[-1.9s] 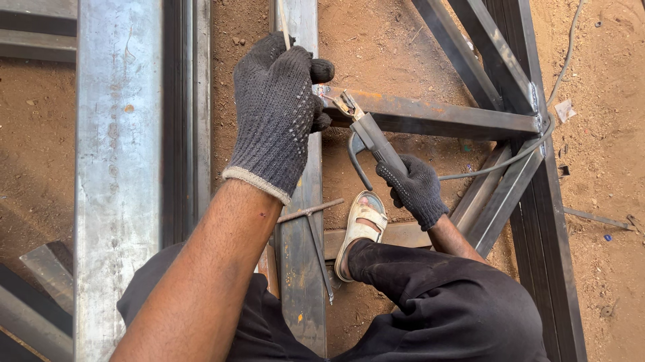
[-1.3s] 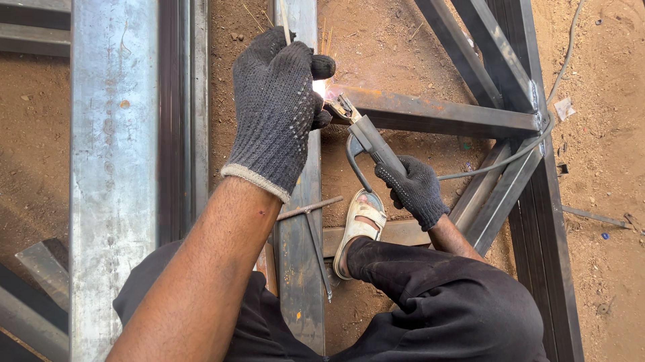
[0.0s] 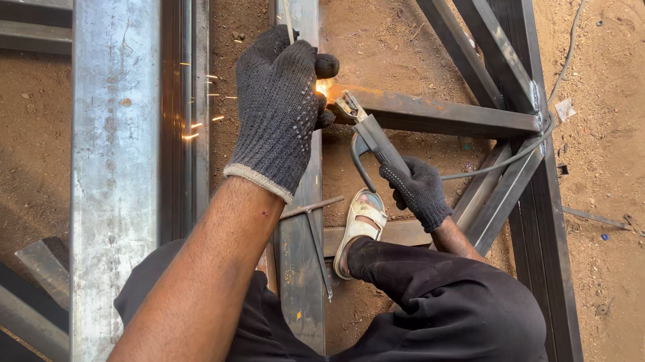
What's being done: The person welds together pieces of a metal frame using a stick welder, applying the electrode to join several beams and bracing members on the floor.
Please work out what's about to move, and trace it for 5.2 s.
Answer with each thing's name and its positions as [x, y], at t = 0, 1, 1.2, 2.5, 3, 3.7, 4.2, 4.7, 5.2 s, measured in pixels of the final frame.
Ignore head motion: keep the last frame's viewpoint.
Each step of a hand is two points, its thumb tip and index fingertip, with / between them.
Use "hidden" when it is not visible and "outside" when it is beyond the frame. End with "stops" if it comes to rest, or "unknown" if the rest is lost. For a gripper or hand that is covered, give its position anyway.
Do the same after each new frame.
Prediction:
grey electrode holder with cable: [376, 139] [385, 120] [456, 68] [504, 22] [483, 53] outside outside outside outside
T-shaped metal chipping hammer: [313, 231] [313, 231] [313, 231] [313, 231] [313, 231] [313, 231] [307, 194] [357, 103] [361, 93]
long pale welding rod: [288, 22] outside outside [357, 22] [404, 43] hidden hidden hidden hidden
left hand: [318, 55]/[329, 61] [314, 34]/[326, 35] [379, 18]/[386, 16] [370, 95]/[382, 88] [466, 100]/[439, 129] outside outside outside outside/[355, 1]
right hand: [383, 170]/[388, 173] [395, 149]/[395, 151] [425, 109]/[427, 121] [472, 86]/[488, 57] [457, 104]/[469, 74] [311, 218]/[318, 201] [312, 222]/[319, 221] [352, 116]/[332, 133] [351, 120]/[331, 131]

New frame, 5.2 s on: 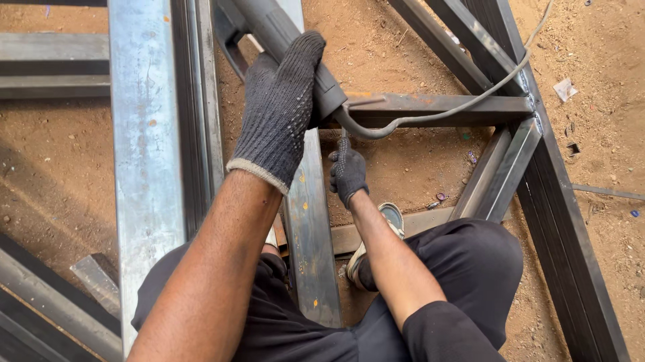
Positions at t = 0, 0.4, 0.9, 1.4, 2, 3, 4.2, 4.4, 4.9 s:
grey electrode holder with cable: [272, 32] [275, 38] [282, 41] [268, 41] [271, 41] [270, 46] [278, 54] [275, 48] [275, 53]
T-shaped metal chipping hammer: [345, 121] [351, 119] [354, 119] [344, 116] [339, 104] [344, 110] [341, 119] [337, 116] [335, 113]
left hand: [313, 40]/[306, 60] [318, 44]/[310, 67] [319, 52]/[311, 73] [311, 54]/[309, 81] [308, 56]/[306, 78] [312, 52]/[307, 74] [315, 54]/[318, 81] [314, 55]/[312, 79] [317, 57]/[311, 79]

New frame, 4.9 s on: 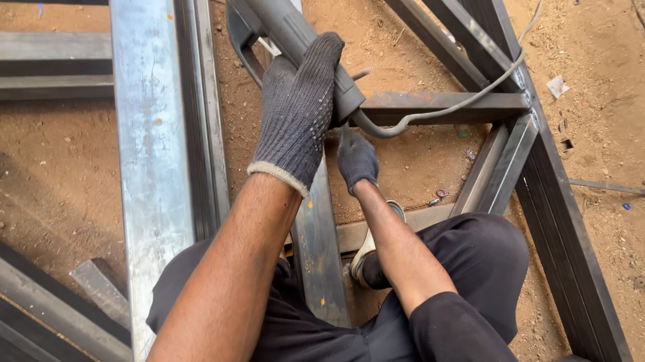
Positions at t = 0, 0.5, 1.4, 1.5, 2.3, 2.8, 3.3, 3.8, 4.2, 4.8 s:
grey electrode holder with cable: [290, 35] [300, 33] [298, 35] [298, 36] [306, 35] [321, 35] [354, 81] [365, 103] [379, 83] [424, 20]
T-shaped metal chipping hammer: [344, 101] [347, 101] [351, 103] [348, 108] [321, 155] [307, 166] [312, 183] stops
long pale welding rod: hidden hidden hidden hidden hidden hidden [320, 96] [332, 111] [377, 132] [393, 97]
left hand: [336, 40]/[326, 64] [347, 45]/[332, 68] [342, 45]/[331, 69] [344, 45]/[333, 70] [354, 47]/[338, 71] [365, 52]/[343, 76] [385, 123]/[361, 133] [398, 154]/[385, 143] [402, 190]/[388, 167] [404, 189]/[396, 159]
right hand: [345, 124]/[346, 140] [343, 132]/[347, 130] [338, 139]/[338, 141] [342, 134]/[339, 141] [316, 165]/[319, 195] [301, 190]/[315, 195] [377, 134]/[388, 114] [369, 127]/[378, 119] [375, 102]/[391, 99] [404, 45]/[419, 43]

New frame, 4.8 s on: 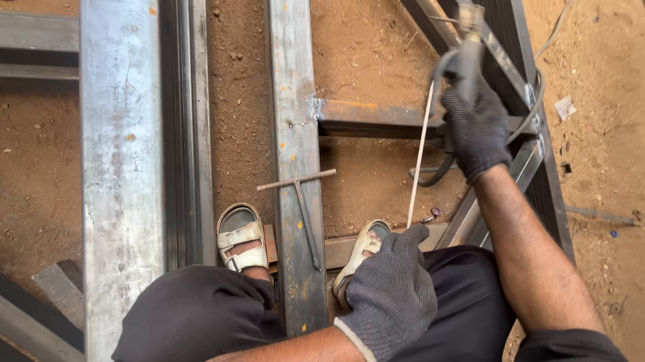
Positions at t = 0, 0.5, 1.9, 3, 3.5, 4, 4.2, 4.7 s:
grey electrode holder with cable: [467, 70] [379, 137] [367, 137] [366, 135] [365, 141] stops
long pale welding rod: [420, 156] [406, 115] [392, 119] [391, 118] [390, 124] stops
left hand: [416, 266]/[410, 224] [412, 209]/[405, 162] [406, 211]/[398, 176] [405, 211]/[400, 178] stops
right hand: [440, 94]/[453, 92] [395, 145]/[389, 141] [367, 165]/[378, 145] [369, 164]/[379, 146] [372, 170]/[381, 149] stops

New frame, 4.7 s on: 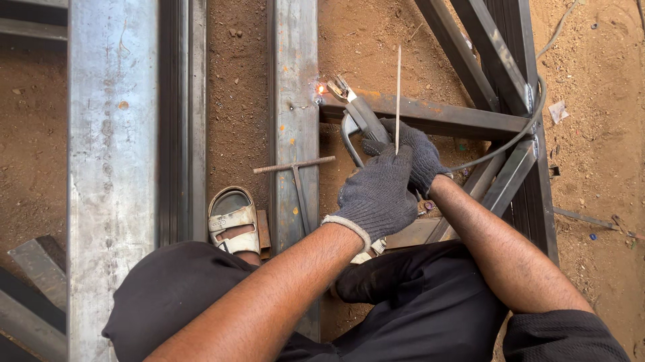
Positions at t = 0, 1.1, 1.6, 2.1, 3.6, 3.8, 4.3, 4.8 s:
long pale welding rod: [398, 101] [398, 101] [397, 101] [393, 105] [401, 105] [401, 103] [398, 101] [411, 91]
left hand: [408, 196]/[403, 160] [407, 197]/[402, 160] [405, 198]/[399, 168] [407, 199]/[399, 163] [412, 201]/[405, 162] [410, 201]/[403, 169] [409, 201]/[402, 163] [418, 190]/[415, 145]
right hand: [367, 151]/[381, 126] [364, 150]/[379, 127] [368, 151]/[378, 125] [368, 153]/[377, 133] [376, 153]/[379, 130] [379, 149]/[380, 129] [366, 152]/[378, 130] [391, 133]/[389, 116]

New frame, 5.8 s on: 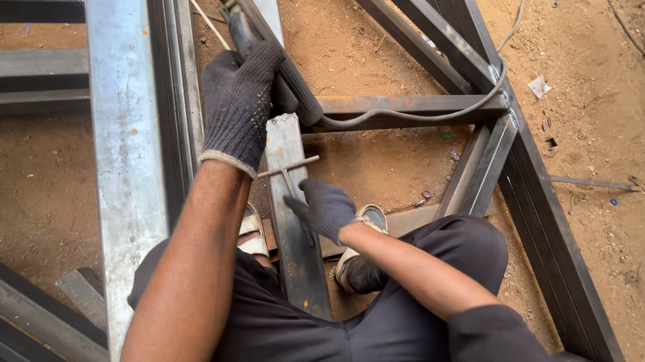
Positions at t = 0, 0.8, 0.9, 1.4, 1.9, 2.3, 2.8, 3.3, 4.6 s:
grey electrode holder with cable: [270, 55] [283, 53] [281, 54] [283, 64] [298, 55] [300, 52] [302, 63] [299, 62] [288, 72]
T-shaped metal chipping hammer: [290, 187] [332, 124] [321, 118] [338, 118] [333, 106] [332, 106] [349, 111] [329, 127] [329, 125]
long pale welding rod: [210, 24] [232, 32] [232, 31] [229, 34] [250, 32] [250, 36] [250, 42] hidden [240, 46]
left hand: [278, 47]/[278, 67] [292, 51]/[285, 76] [294, 51]/[287, 76] [295, 56]/[290, 84] [301, 56]/[294, 89] [302, 57]/[295, 87] [310, 64]/[299, 90] [307, 62]/[297, 86] [300, 71]/[291, 96]
right hand: [288, 201]/[307, 196] [338, 139]/[325, 151] [333, 142]/[320, 155] [328, 142]/[321, 150] [323, 141]/[318, 150] [330, 142]/[323, 150] [339, 145]/[329, 151] [322, 147]/[318, 160] [328, 154]/[320, 165]

